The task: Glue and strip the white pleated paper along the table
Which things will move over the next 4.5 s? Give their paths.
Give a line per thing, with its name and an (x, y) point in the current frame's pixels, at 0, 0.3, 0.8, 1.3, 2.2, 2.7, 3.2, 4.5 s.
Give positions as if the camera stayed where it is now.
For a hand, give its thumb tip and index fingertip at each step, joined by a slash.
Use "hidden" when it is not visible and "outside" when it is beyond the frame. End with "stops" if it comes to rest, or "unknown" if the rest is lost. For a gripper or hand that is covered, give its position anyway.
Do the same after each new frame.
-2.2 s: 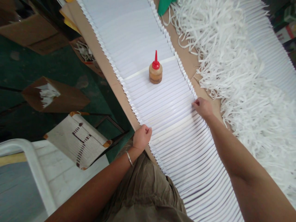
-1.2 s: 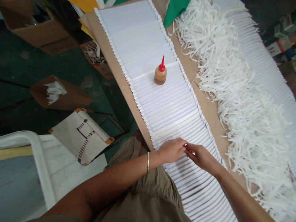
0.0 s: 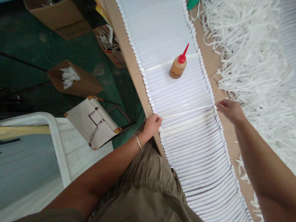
left hand: (161, 120)/(160, 123) (160, 118)/(160, 121) (160, 117)/(159, 121) (161, 118)/(159, 121) (161, 118)/(159, 121) (161, 117)/(159, 121) (161, 118)/(159, 121) (172, 126)/(173, 129)
right hand: (215, 105)/(216, 107) (215, 102)/(217, 104) (213, 101)/(213, 102) (212, 98)/(212, 100) (211, 100)/(211, 101) (208, 101)/(209, 101) (209, 101)/(209, 101) (217, 113)/(217, 114)

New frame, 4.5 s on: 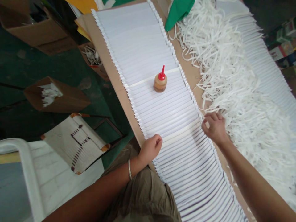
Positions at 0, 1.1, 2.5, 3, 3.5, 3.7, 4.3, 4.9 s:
white paper strip: (204, 115) (175, 146) (173, 118) (172, 118) (173, 118) hidden hidden hidden
white paper strip: hidden hidden (199, 150) (199, 150) (199, 150) (197, 144) (174, 154) (167, 135)
left hand: (161, 141)/(162, 144) (149, 144)/(149, 149) (149, 129)/(148, 133) (149, 129)/(148, 132) (148, 129)/(146, 133) (146, 131)/(144, 134) (172, 156)/(171, 160) (142, 137)/(141, 137)
right hand: (203, 123)/(203, 124) (198, 150)/(198, 154) (194, 108)/(197, 110) (194, 107)/(195, 107) (196, 108)/(197, 109) (194, 133)/(198, 136) (175, 158)/(175, 158) (189, 135)/(191, 136)

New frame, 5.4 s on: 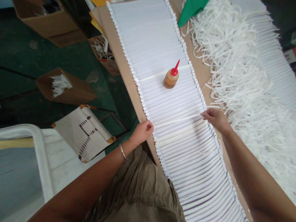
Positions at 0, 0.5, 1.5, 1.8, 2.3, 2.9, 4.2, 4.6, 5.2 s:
white paper strip: (178, 120) (180, 112) (178, 110) (179, 109) (178, 111) hidden hidden hidden hidden
left hand: (152, 129)/(152, 130) (153, 121)/(154, 123) (154, 121)/(153, 123) (154, 120)/(154, 122) (154, 120)/(154, 122) (153, 120)/(151, 121) (173, 146)/(169, 139) (190, 212)/(181, 195) outside
right hand: (202, 114)/(204, 117) (202, 104)/(203, 106) (202, 100)/(203, 101) (202, 101)/(202, 102) (199, 102)/(200, 103) (209, 104)/(209, 103) outside outside unknown

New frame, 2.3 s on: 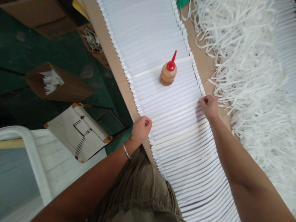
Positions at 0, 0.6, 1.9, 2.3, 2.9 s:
left hand: (150, 122)/(149, 125) (148, 121)/(147, 123) (170, 151)/(166, 143) (187, 218)/(178, 199) outside
right hand: (201, 100)/(202, 102) (211, 103)/(212, 102) outside outside unknown

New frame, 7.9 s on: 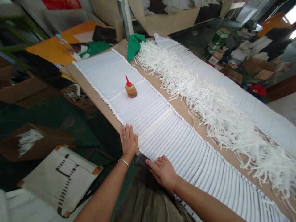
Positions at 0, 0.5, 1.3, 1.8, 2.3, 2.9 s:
glue bottle with red nozzle: (131, 89) (131, 89) (133, 98) (136, 118) (152, 115) (171, 112)
black rectangular block: (144, 162) (213, 165) (209, 158) stops
left hand: (137, 135)/(132, 126) (144, 157)/(144, 145) (133, 97)/(133, 93) (110, 112)/(117, 104) (90, 93)/(88, 97) (90, 94)/(89, 98)
right hand: (151, 170)/(145, 161) (209, 172)/(209, 164) (142, 123)/(141, 126) (139, 115)/(138, 115) unknown

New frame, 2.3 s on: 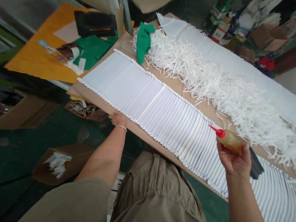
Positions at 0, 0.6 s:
glue bottle with red nozzle: (201, 136) (221, 130)

